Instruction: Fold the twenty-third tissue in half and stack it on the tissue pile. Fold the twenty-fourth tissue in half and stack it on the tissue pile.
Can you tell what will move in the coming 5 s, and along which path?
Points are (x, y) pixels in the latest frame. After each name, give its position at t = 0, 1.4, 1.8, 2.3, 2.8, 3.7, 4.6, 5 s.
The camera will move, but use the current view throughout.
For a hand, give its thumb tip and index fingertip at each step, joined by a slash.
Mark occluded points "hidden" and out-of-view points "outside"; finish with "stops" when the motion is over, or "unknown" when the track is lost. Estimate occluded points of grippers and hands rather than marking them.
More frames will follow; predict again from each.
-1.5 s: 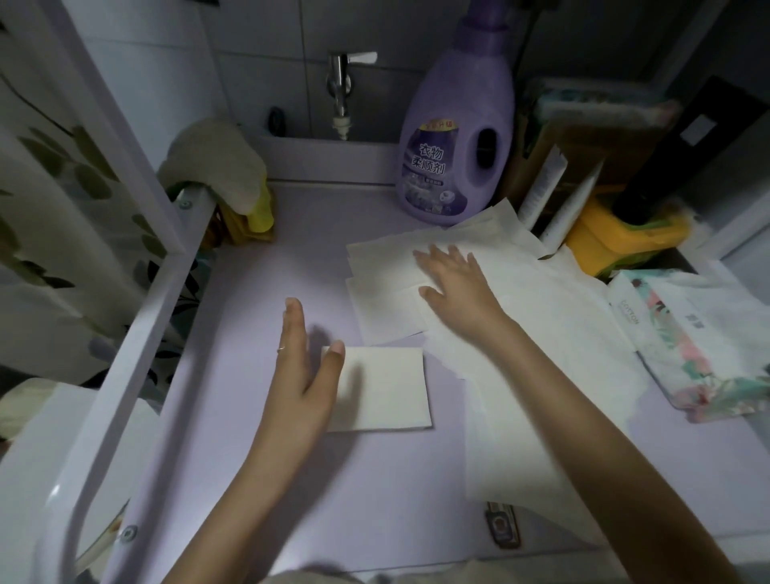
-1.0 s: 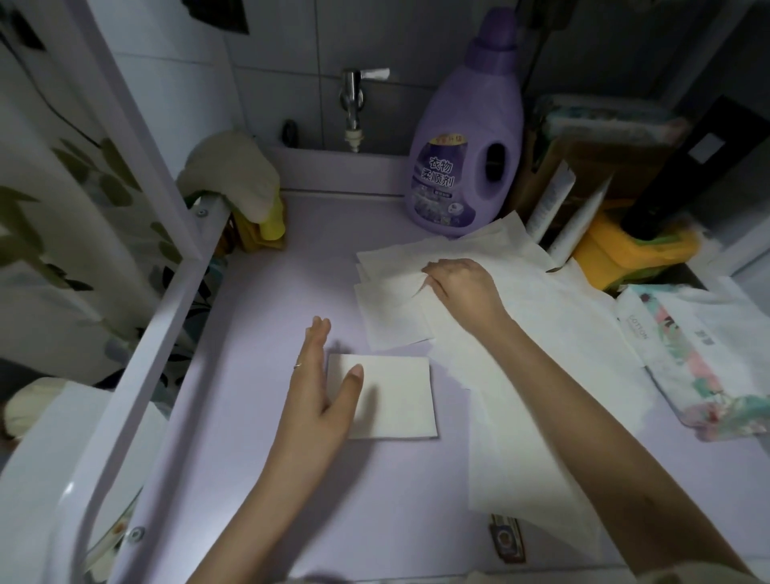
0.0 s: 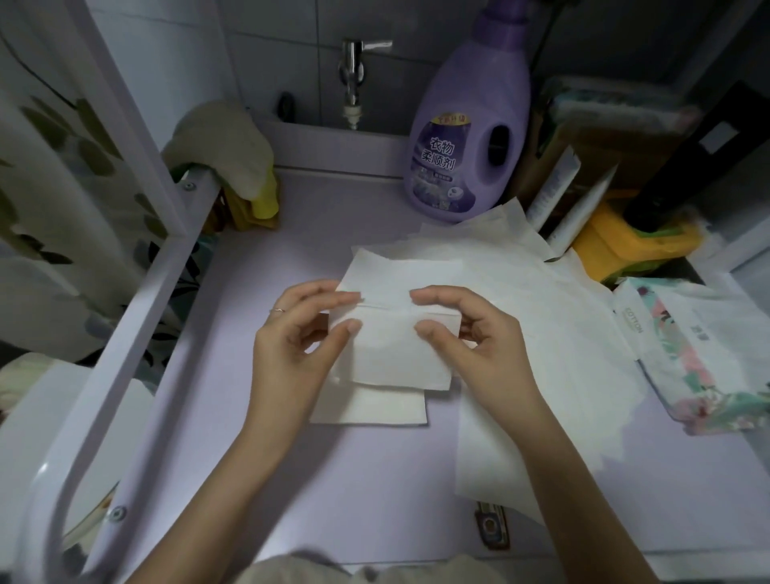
white tissue: (392, 320) (371, 382) (370, 382) (371, 382) stops
white tissue: (394, 301) (394, 301) (394, 301) (394, 301) (394, 301) (400, 296) (418, 259) (402, 308)
left hand: (355, 322)/(356, 293) (328, 364)/(319, 332) (325, 365)/(319, 332) (326, 365)/(313, 326) (348, 357)/(307, 320) (343, 320)/(306, 278) (411, 303)/(376, 245) (369, 283)/(378, 273)
right hand: (418, 319)/(414, 297) (403, 354)/(414, 340) (401, 353)/(413, 336) (405, 353)/(420, 330) (395, 357)/(422, 327) (411, 315)/(416, 306) (468, 245)/(443, 245) (432, 297)/(427, 284)

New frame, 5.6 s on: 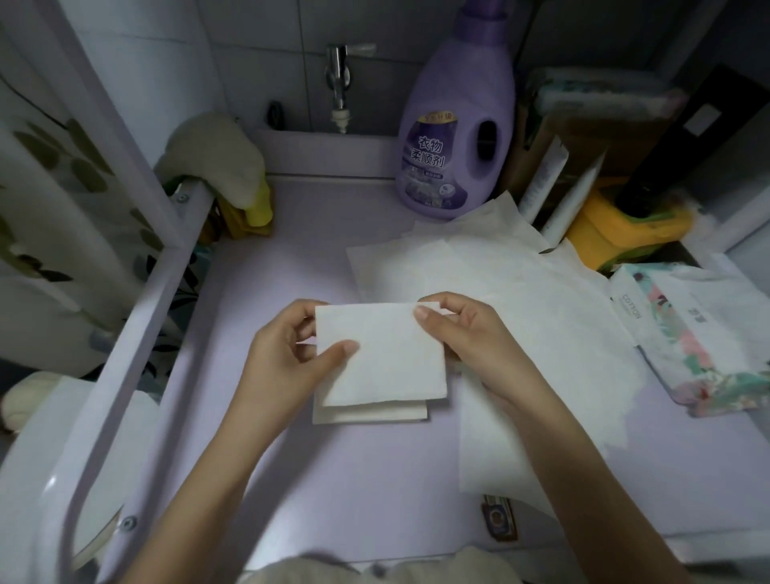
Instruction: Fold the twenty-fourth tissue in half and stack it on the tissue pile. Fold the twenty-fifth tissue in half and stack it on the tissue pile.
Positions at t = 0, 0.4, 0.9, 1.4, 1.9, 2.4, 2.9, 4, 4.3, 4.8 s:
white tissue: (381, 353) (373, 374) (369, 380) (375, 379) (375, 379) (375, 379) (375, 379) (375, 379) hidden hidden
white tissue: hidden hidden hidden hidden (482, 284) (481, 277) (447, 258) (390, 346) (371, 374) (372, 379)
left hand: (352, 344)/(341, 319) (340, 364)/(325, 334) (335, 368)/(320, 333) (319, 355)/(290, 317) (338, 348)/(298, 314) (349, 335)/(304, 288) (399, 341)/(331, 249) (360, 342)/(345, 325) (332, 363)/(322, 362) (334, 369)/(323, 364)
right hand: (412, 313)/(410, 317) (396, 365)/(411, 327) (397, 379)/(410, 327) (415, 355)/(441, 312) (425, 322)/(449, 270) (471, 283)/(460, 271) (490, 231)/(465, 231) (418, 300)/(419, 322) (408, 350)/(423, 378) (405, 365)/(423, 381)

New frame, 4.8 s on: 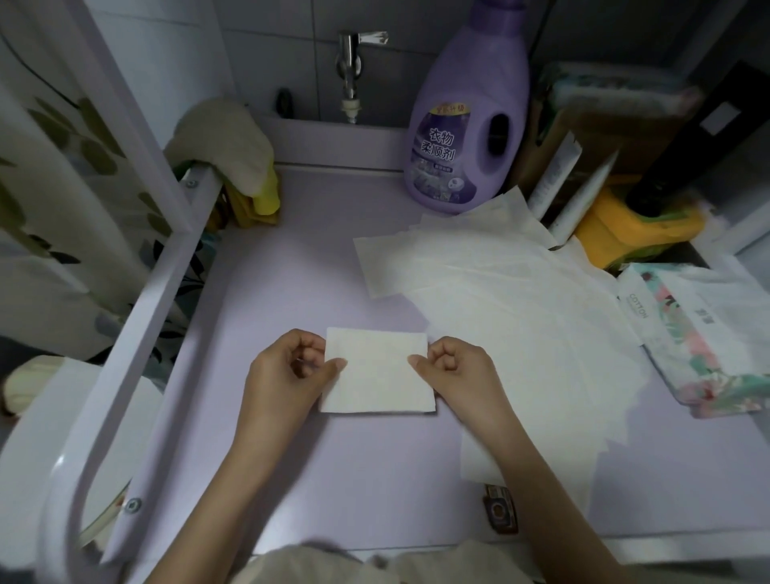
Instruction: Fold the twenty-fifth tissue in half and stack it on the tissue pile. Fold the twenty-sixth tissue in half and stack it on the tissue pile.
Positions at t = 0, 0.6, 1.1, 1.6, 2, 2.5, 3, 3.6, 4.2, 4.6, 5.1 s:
white tissue: hidden hidden hidden hidden (512, 280) (503, 277) (403, 279) (374, 363) (372, 362) (373, 365) (381, 364)
left hand: (339, 360)/(328, 354) (338, 360)/(325, 351) (371, 367)/(377, 332) (380, 420)/(379, 313) (376, 436)/(383, 313) (355, 413)/(382, 309) (384, 299)/(353, 246) (342, 354)/(330, 330) (339, 358)/(327, 325) (338, 359)/(325, 322) (324, 346)/(300, 309)
right hand: (410, 358)/(428, 374) (409, 356)/(429, 370) (399, 356)/(401, 309) (460, 280)/(457, 252) (477, 266)/(465, 251) (483, 247)/(475, 241) (449, 241)/(424, 244) (405, 366)/(419, 322) (407, 369)/(419, 321) (408, 370)/(422, 322) (426, 360)/(452, 316)

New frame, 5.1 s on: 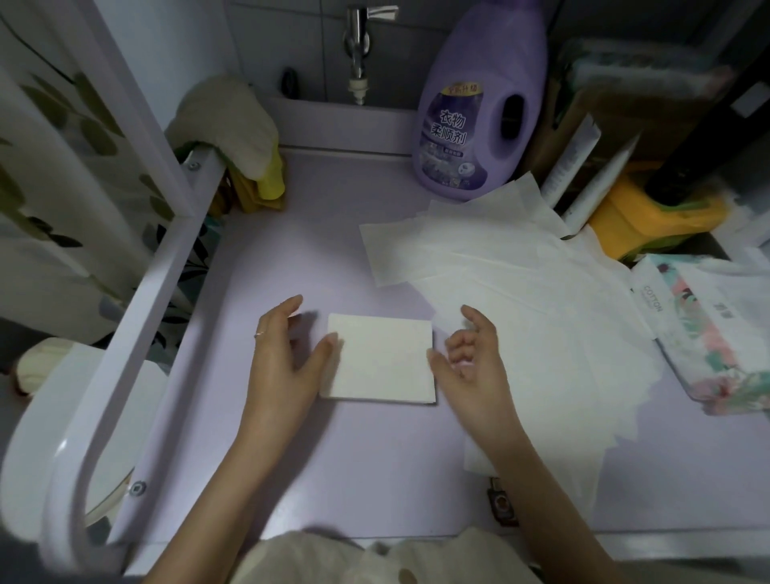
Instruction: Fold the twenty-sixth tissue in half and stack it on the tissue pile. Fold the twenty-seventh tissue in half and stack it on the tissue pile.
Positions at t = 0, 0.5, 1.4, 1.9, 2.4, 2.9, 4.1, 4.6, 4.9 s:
white tissue: hidden (465, 246) (469, 241) (432, 253) (402, 292) (379, 341) (380, 357) (384, 356) (386, 356)
left hand: (328, 334)/(305, 296) (332, 316)/(328, 295) (355, 279)/(344, 249) (420, 314)/(358, 223) (374, 283)/(380, 278) (344, 309)/(336, 307) (342, 341)/(327, 321) (340, 331)/(330, 301) (389, 429)/(349, 281)
right hand: (432, 350)/(460, 306) (413, 339)/(430, 312) (479, 239)/(471, 227) (468, 219)/(454, 200) (441, 278)/(436, 272) (416, 309)/(437, 332) (415, 333)/(431, 338) (414, 344)/(421, 304) (426, 323)/(438, 280)

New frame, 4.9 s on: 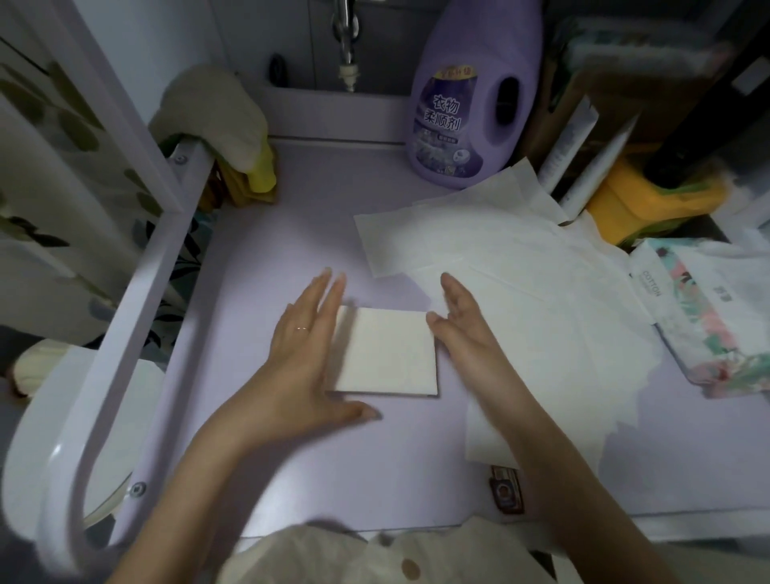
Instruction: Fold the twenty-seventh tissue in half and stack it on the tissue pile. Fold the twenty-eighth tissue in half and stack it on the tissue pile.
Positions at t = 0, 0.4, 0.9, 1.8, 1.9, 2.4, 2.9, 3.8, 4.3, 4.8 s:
white tissue: (407, 241) (407, 241) (407, 241) (428, 271) (426, 291) (396, 297) (380, 342) (380, 350) (383, 349) (395, 358)
left hand: (390, 423)/(345, 274) (352, 401)/(369, 278) (399, 383)/(386, 261) (410, 277)/(336, 181) (397, 275)/(355, 188) (360, 276)/(350, 272) (343, 337)/(326, 306) (325, 334)/(306, 295) (340, 321)/(323, 292) (362, 299)/(345, 252)
right hand: (425, 315)/(435, 271) (398, 391)/(399, 288) (422, 262)/(415, 241) (481, 204)/(478, 183) (470, 227)/(468, 199) (445, 263)/(448, 268) (414, 325)/(431, 299) (429, 317)/(446, 290) (416, 326)/(436, 292) (525, 290)/(560, 261)

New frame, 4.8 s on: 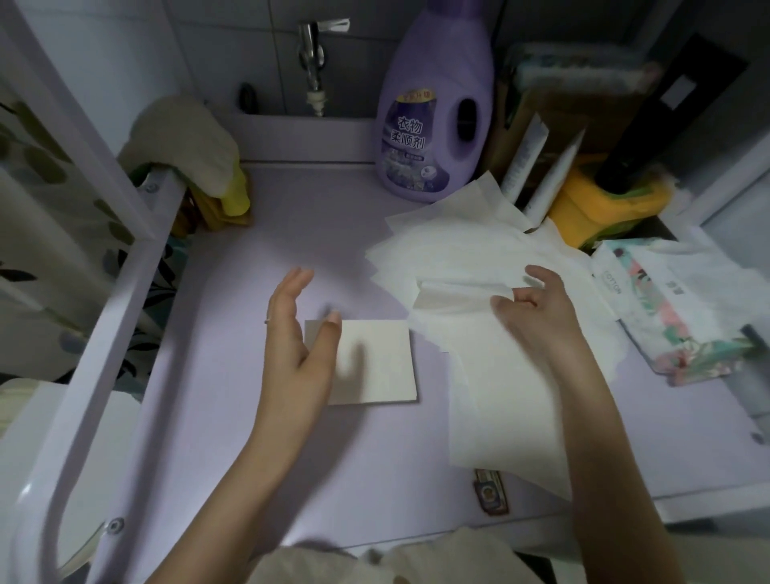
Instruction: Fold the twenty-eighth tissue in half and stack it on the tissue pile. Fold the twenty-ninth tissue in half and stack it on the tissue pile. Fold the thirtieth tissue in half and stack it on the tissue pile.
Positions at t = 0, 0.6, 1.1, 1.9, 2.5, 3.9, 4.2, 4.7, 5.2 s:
white tissue: (469, 303) (414, 270) (393, 323) (352, 353) (355, 361) stops
left hand: (335, 314)/(318, 269) (379, 298)/(375, 263) (343, 303)/(375, 296) (314, 349)/(304, 330) (308, 343)/(302, 353) (360, 425)/(332, 304) (342, 416)/(324, 298) (359, 398)/(355, 331) (359, 405)/(354, 317)
right hand: (495, 295)/(525, 265) (451, 272)/(431, 228) (454, 268)/(469, 191) (390, 320)/(397, 324) (393, 331)/(409, 343) (395, 330)/(408, 341) (395, 329)/(408, 341) (361, 355)/(360, 306) (505, 317)/(545, 287)

